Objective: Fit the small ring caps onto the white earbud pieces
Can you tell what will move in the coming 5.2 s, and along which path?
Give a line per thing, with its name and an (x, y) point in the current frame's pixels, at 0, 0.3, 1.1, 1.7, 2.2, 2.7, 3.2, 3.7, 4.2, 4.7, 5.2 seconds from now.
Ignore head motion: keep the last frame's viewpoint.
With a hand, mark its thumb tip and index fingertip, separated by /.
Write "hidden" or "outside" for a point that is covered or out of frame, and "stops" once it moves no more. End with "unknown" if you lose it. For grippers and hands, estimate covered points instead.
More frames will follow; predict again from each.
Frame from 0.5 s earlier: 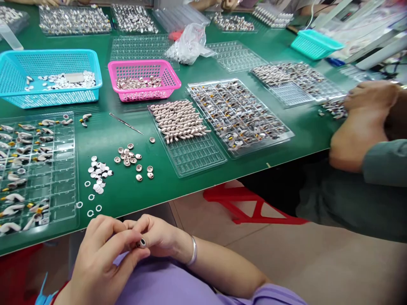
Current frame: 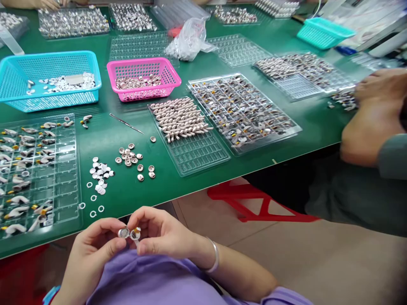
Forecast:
white earbud piece: (130, 235) (128, 235) (129, 234) (128, 233) (124, 238) (129, 237) (131, 235) (130, 238) (124, 236) (122, 234) (121, 232)
left hand: (127, 236)/(122, 229) (125, 236)/(120, 228) (117, 240)/(126, 229) (119, 236)/(118, 237) (117, 237)/(116, 237) (122, 237)/(119, 241) (122, 236)/(122, 241) (126, 240)/(132, 230) (126, 240)/(126, 231) (122, 240)/(122, 229) (122, 237)/(121, 226)
right hand: (139, 257)/(131, 229) (139, 252)/(131, 231) (128, 248)/(124, 229) (126, 249)/(125, 231) (121, 247)/(118, 238) (124, 243)/(121, 237) (124, 243)/(124, 235) (126, 249)/(121, 235) (131, 238)/(129, 240) (128, 239)/(129, 238) (129, 233)/(129, 236)

